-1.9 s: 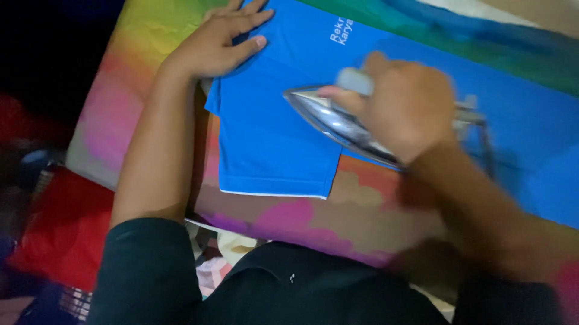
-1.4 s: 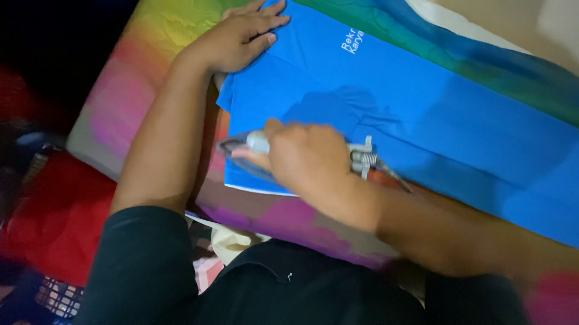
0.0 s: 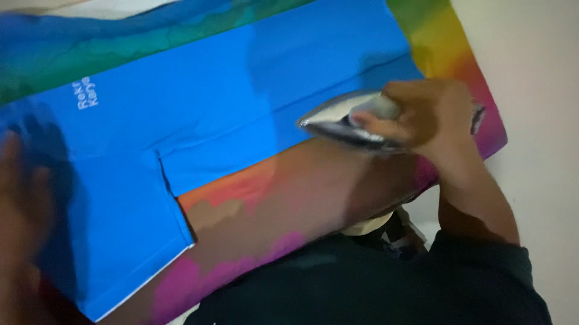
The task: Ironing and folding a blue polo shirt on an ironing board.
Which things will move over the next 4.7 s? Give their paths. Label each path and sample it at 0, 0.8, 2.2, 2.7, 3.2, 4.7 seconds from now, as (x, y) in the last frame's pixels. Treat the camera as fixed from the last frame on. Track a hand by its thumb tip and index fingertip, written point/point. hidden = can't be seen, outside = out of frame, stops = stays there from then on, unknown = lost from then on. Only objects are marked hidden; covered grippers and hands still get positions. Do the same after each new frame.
blue polo shirt: (190, 117) (190, 117) (190, 117) (190, 117) (190, 117) (209, 100)
metal iron with gray handle: (380, 122) (349, 134) (436, 80) (491, 68) (428, 103) (428, 103)
right hand: (353, 118)/(389, 114) (318, 105)/(356, 88) (404, 29)/(425, 4) (492, 15)/(508, 29) unknown

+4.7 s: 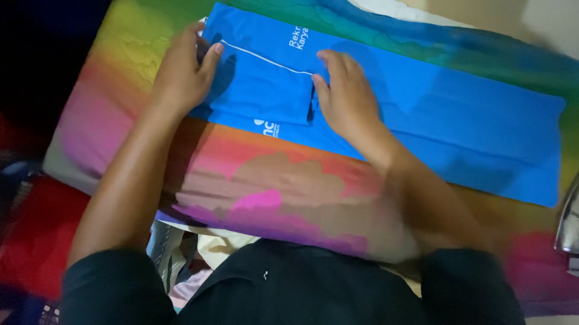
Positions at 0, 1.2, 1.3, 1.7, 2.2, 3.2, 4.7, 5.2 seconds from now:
blue polo shirt: (362, 104) (373, 101) (373, 101) (373, 101) (373, 101) (372, 97) (333, 89) (334, 88)
left hand: (218, 46)/(205, 27) (280, 55)/(257, 12) (284, 57)/(260, 13) (286, 55)/(255, 16) (284, 54)/(253, 16) (288, 52)/(257, 11) (287, 53)/(254, 15) (285, 55)/(253, 17)
right hand: (311, 77)/(314, 57) (353, 90)/(376, 52) (405, 90)/(439, 57) (477, 105)/(523, 82) (544, 107)/outside (574, 120)/outside (392, 96)/(418, 88) (455, 85)/(479, 59)

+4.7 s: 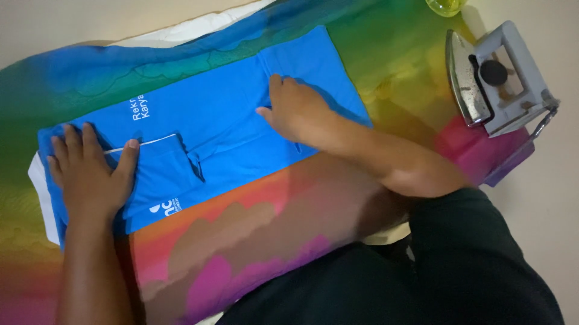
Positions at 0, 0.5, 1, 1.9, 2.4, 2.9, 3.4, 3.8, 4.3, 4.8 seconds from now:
blue polo shirt: (208, 135) (206, 136) (206, 136) (213, 139) (279, 108) (298, 96) (268, 109) (241, 119) (237, 116) (219, 127)
left hand: (133, 140)/(83, 123) (131, 143)/(83, 125) (130, 141)/(80, 122) (122, 145)/(60, 128) (84, 151)/(50, 143) (103, 152)/(69, 146) (161, 128)/(166, 116) (251, 90)/(262, 105) (234, 91)/(235, 91) (144, 137)/(151, 126)
right hand: (262, 109)/(278, 89) (299, 73)/(304, 39) (288, 86)/(284, 50) (325, 69)/(334, 63) (393, 33)/(402, 26) (411, 49)/(428, 58) (350, 62)/(358, 22) (277, 121)/(270, 95) (264, 149)/(257, 109) (271, 138)/(265, 103)

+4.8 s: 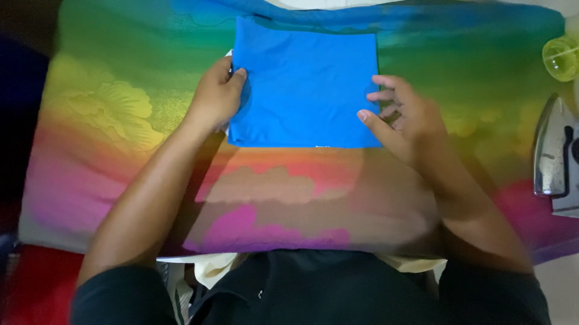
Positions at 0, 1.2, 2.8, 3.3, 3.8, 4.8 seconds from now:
blue polo shirt: (306, 88) (296, 82) (320, 69) (328, 102) stops
metal iron with gray handle: (557, 152) (557, 152) (557, 152) (557, 152) outside (400, 99)
left hand: (242, 68)/(248, 61) (278, 56)/(262, 18) (240, 55)/(235, 23) (267, 13)/outside (362, 208)/(377, 163) (373, 233)/(398, 174)
right hand: (364, 116)/(374, 81) (316, 81)/(335, 36) (352, 74)/(353, 37) outside outside (358, 91)/(396, 81)

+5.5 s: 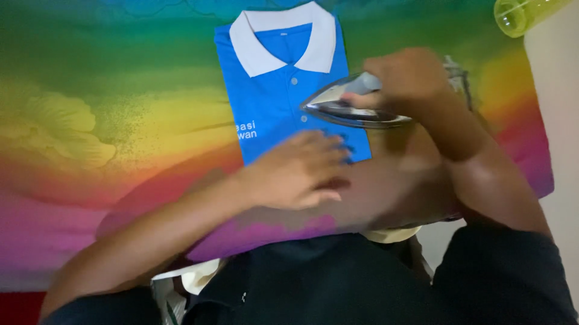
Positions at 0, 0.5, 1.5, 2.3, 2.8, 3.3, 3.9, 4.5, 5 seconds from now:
metal iron with gray handle: (380, 97) (422, 92) (348, 128) (339, 84) (332, 51) (394, 31) (417, 100) (366, 106) (382, 98)
left hand: (336, 194)/(347, 163) (244, 101)/(255, 71) (235, 91)/(187, 58) (293, 147)/(258, 103) (295, 157)/(272, 107) (293, 163)/(284, 112) (294, 163)/(277, 104) (286, 148)/(279, 101) (288, 146)/(282, 100)
right hand: (345, 98)/(378, 86) (385, 79)/(422, 73) (309, 127)/(344, 109) unknown

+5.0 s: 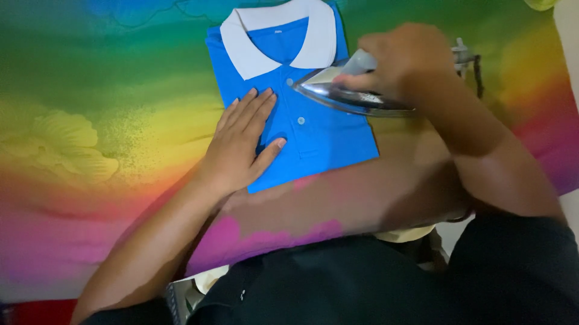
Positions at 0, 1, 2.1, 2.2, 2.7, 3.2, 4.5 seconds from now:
blue polo shirt: (291, 97) (291, 97) (291, 97) (291, 97) (291, 97) (288, 99) (285, 85)
metal iron with gray handle: (375, 86) (420, 133) (515, 81) (519, 78) (523, 91) stops
left hand: (283, 141)/(274, 96) (285, 143)/(271, 91) (303, 175)/(303, 110) (302, 167)/(303, 111) (296, 163)/(298, 114) (241, 79)/(222, 91) (286, 105)/(257, 56)
right hand: (337, 86)/(376, 69) (375, 122)/(412, 123) (478, 39)/(529, 46) (481, 38)/(534, 26) (378, 45)/(398, 32) (318, 64)/(330, 62) (289, 103)/(291, 47)

